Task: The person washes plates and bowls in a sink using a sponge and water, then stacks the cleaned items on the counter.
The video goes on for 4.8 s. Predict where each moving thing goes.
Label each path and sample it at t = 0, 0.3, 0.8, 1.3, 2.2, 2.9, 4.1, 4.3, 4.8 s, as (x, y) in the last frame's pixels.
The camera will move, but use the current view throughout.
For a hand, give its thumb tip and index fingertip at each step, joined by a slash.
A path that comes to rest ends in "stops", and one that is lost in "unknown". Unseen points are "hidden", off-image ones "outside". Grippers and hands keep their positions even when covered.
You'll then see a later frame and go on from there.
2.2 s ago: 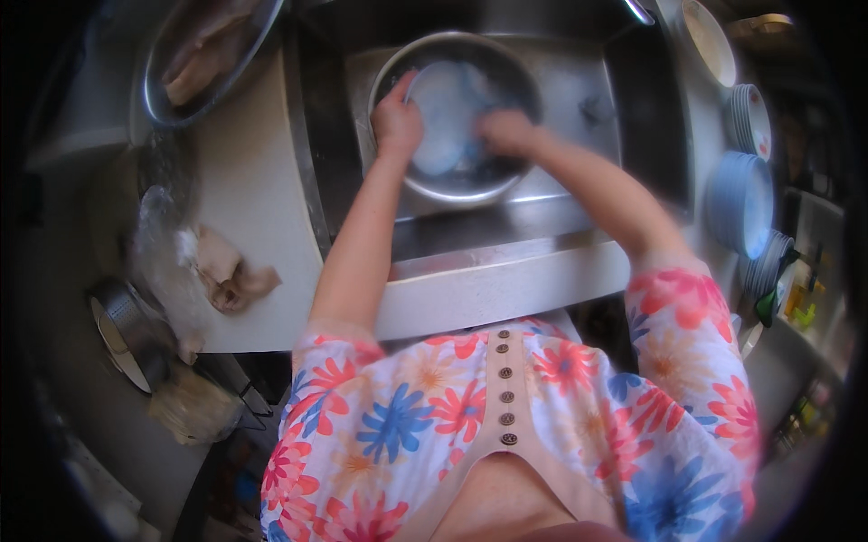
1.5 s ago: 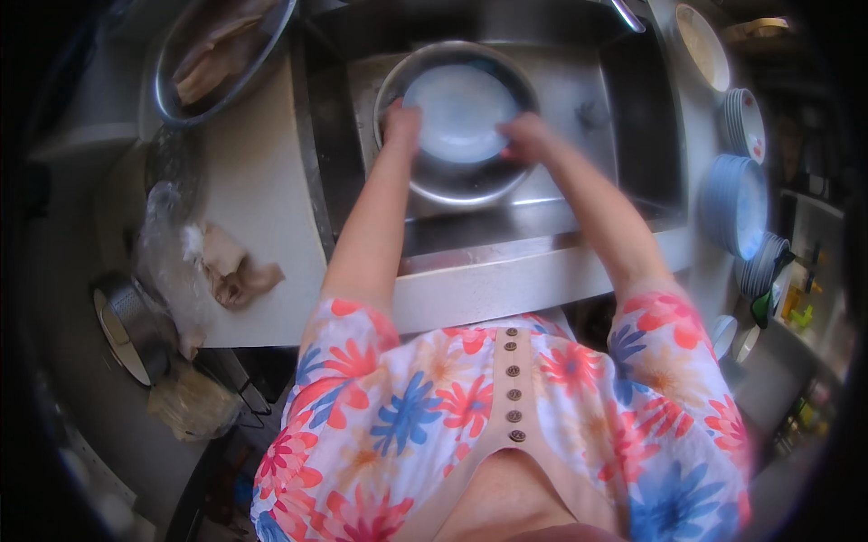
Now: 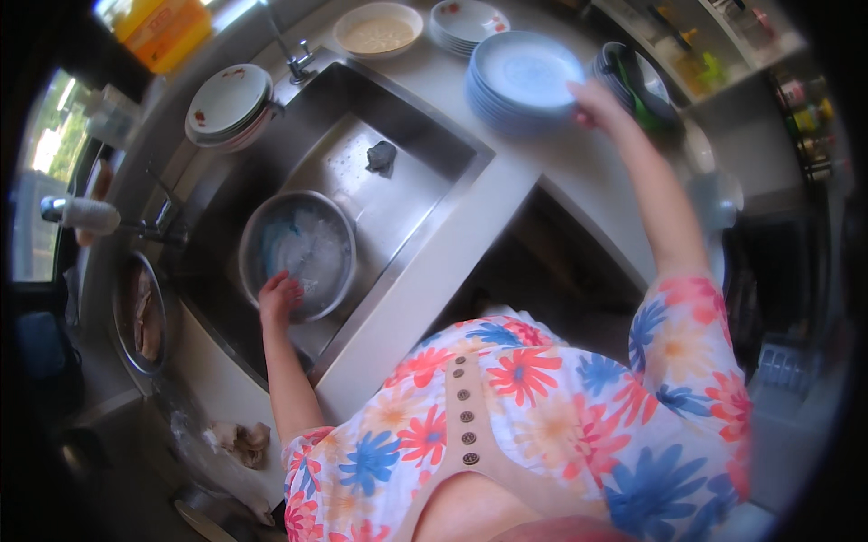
blue and white dishcloth: (287, 247) (287, 247) (287, 247) (287, 247) (287, 247) (287, 247) (287, 247) (287, 247) (326, 291)
white plate with red flowers: hidden (717, 262) (715, 264) (708, 264) (602, 241) (332, 162) (351, 135) (326, 172) (255, 287)
left hand: (288, 281)/(287, 274) (284, 272)/(282, 262) (367, 190)/(358, 178) (697, 244)/(679, 232) (553, 224)/(545, 189) (305, 172)/(297, 165) (330, 135)/(327, 124) (313, 179)/(310, 171) (243, 305)/(232, 296)
right hand: (570, 84)/(568, 101) (558, 86)/(564, 113) (733, 272)/(729, 274) (708, 276)/(698, 276) (618, 242)/(607, 234) (362, 158)/(363, 164) (381, 131)/(384, 136) (390, 127)/(393, 132) (319, 277)/(309, 271)

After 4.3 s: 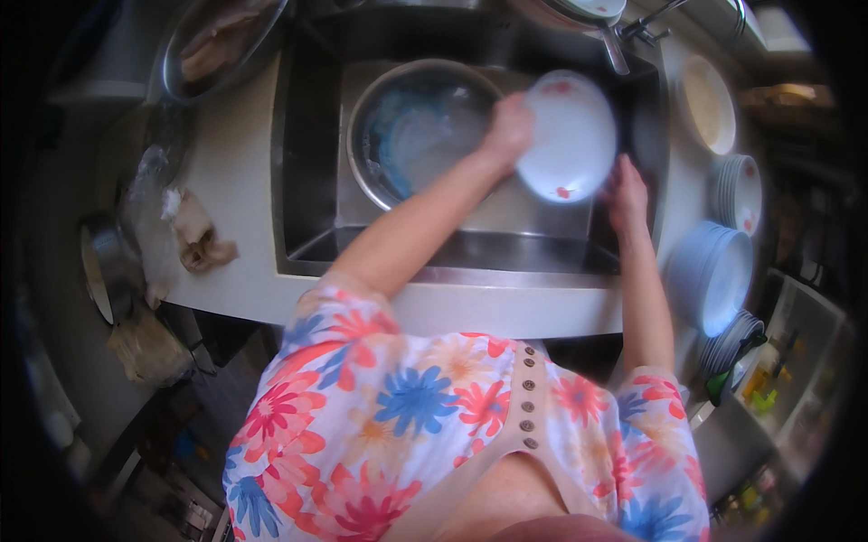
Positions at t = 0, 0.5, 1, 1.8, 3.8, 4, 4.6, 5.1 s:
blue and white dishcloth: (396, 138) (413, 184) (408, 111) (404, 162) (411, 134) (403, 169) (427, 118) (440, 155)
white plate with red flowers: (564, 137) (372, 122) (400, 125) (410, 129) (422, 141) (416, 131) (422, 133) (414, 136)
left hand: (534, 111)/(537, 99) (339, 122)/(337, 99) (382, 112)/(385, 104) (380, 106)/(388, 103) (384, 105)/(388, 99) (377, 105)/(386, 101) (385, 104)/(388, 99) (390, 117)/(401, 95)
right hand: (621, 159)/(613, 158) (423, 166)/(419, 151) (413, 109)/(418, 100) (406, 156)/(408, 147) (402, 101)/(413, 95) (392, 152)/(394, 153) (415, 99)/(419, 97) (453, 173)/(459, 164)

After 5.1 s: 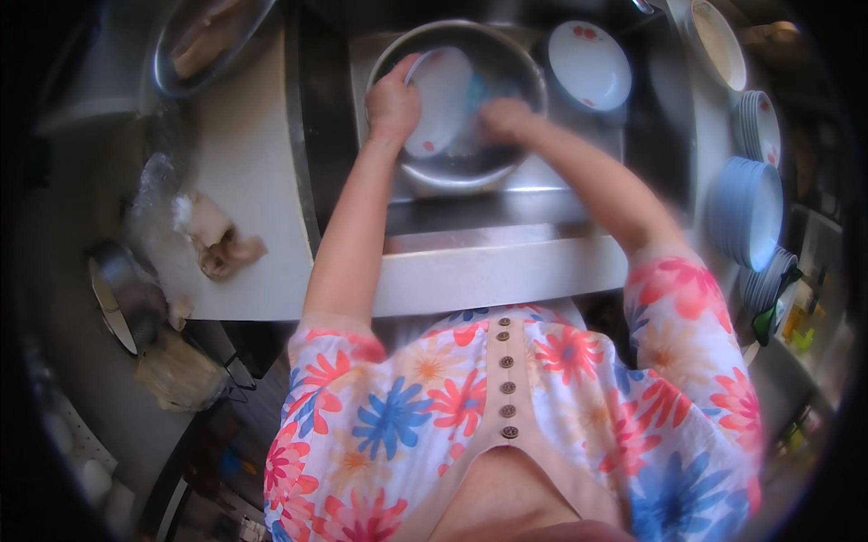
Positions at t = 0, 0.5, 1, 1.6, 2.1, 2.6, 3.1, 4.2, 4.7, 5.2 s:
blue and white dishcloth: (475, 111) (431, 123) (352, 151) (352, 151) (352, 151) (417, 116) (461, 96) (497, 93) (427, 87) (417, 85)
white plate with red flowers: (437, 102) (392, 76) (264, 163) (258, 173) (240, 187) stops
white plate with red flowers: (590, 65) (590, 65) (590, 65) (590, 63) (598, 74) (400, 87) (426, 96) (441, 111) (435, 108) (432, 106)
left hand: (410, 84)/(417, 61) (336, 79)/(331, 57) (225, 203)/(220, 186) (223, 216)/(214, 211) (235, 196)/(228, 175) (375, 100)/(371, 82) (400, 91)/(393, 83) (408, 91)/(409, 86) stops
right hand: (481, 135)/(484, 126) (442, 149)/(433, 151) (618, 92)/(624, 104) (619, 100)/(619, 106) (645, 109)/(645, 110) (485, 79)/(492, 77) (463, 70)/(466, 62) (466, 107)/(463, 92) (436, 94)/(431, 74) (417, 107)/(409, 90)

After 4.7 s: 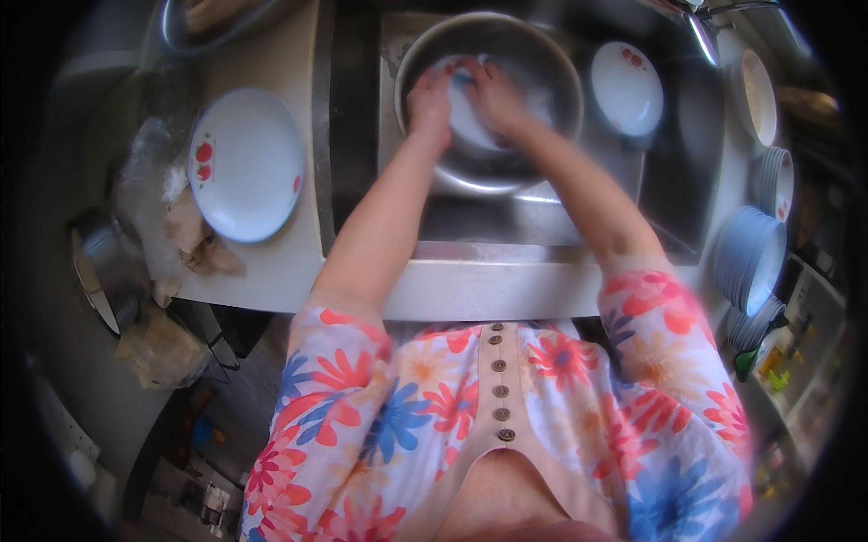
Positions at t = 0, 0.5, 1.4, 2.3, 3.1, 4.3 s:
blue and white dishcloth: (475, 84) (466, 81) (514, 107) (514, 82) (472, 84) (472, 84)
white plate with red flowers: (468, 103) (466, 99) (472, 100) (457, 96) (248, 147) (214, 203)
left hand: (442, 73)/(440, 67) (438, 79)/(439, 72) (438, 70)/(433, 65) (428, 77)/(441, 43) (198, 198)/(187, 178) (214, 206)/(274, 165)
right hand: (469, 87)/(467, 65) (448, 98)/(442, 78) (496, 117)/(489, 92) (514, 90)/(504, 83) (634, 117)/(631, 130) (656, 136)/(654, 129)

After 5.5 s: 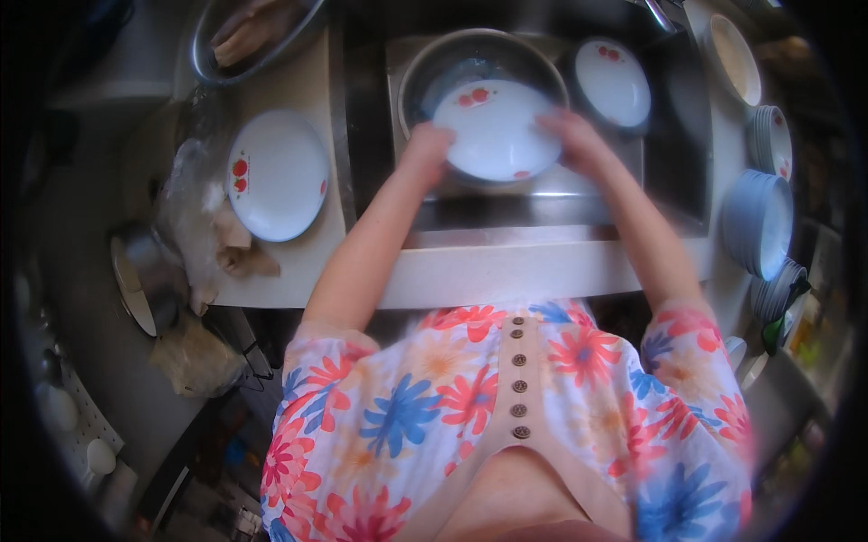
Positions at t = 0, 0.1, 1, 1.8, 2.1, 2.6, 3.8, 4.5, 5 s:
blue and white dishcloth: (461, 73) (462, 75) (466, 90) (479, 87) (458, 113) (438, 85) (490, 122) (490, 122) (496, 138)
white plate with red flowers: (496, 130) (492, 123) (440, 109) (449, 117) (447, 121) (449, 119) (255, 179) (264, 174) (264, 174)
white plate with red flowers: (613, 83) (613, 83) (613, 83) (613, 83) (613, 83) (613, 83) (612, 83) (539, 65) (443, 95)
left hand: (453, 128)/(447, 121) (455, 125)/(434, 102) (455, 114)/(448, 104) (440, 104)/(441, 99) (421, 98)/(437, 100) (456, 126)/(450, 101) (282, 222)/(281, 184) (389, 132)/(380, 103) (418, 108)/(416, 73)
right hand: (542, 111)/(537, 117) (529, 111)/(529, 105) (484, 92)/(480, 94) (484, 74)/(484, 77) (474, 147)/(476, 133) (460, 104)/(456, 89) (633, 113)/(635, 127) (594, 95)/(591, 95) (503, 130)/(500, 121)

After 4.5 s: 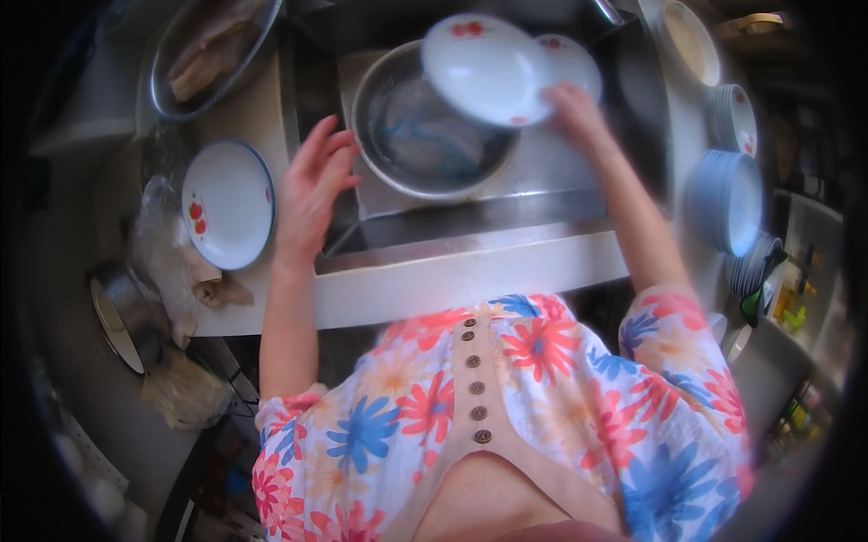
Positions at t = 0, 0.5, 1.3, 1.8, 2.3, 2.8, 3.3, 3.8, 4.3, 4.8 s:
blue and white dishcloth: (431, 133) (450, 147) (435, 93) (429, 111) (423, 93) (455, 132) (475, 128) (445, 105) (428, 97) (387, 95)
white plate with red flowers: (488, 70) (396, 108) (421, 107) (421, 118) (430, 134) (411, 103) (416, 113) (400, 122) stops
left hand: (341, 156)/(332, 126) (372, 124)/(368, 89) (392, 104)/(393, 102) (389, 109)/(394, 111) (398, 132)/(396, 111) (381, 114)/(369, 84) (413, 158)/(425, 132) (405, 129)/(393, 117) (398, 132)/(388, 113) (401, 132)/(395, 115)
right hand: (545, 95)/(543, 95) (459, 137)/(456, 128) (452, 109)/(450, 107) (431, 150)/(426, 144) (419, 90)/(408, 73) (449, 110)/(447, 117) (452, 72)/(453, 93) (455, 89)/(451, 84) (451, 115)/(441, 98) (399, 119)/(391, 91)

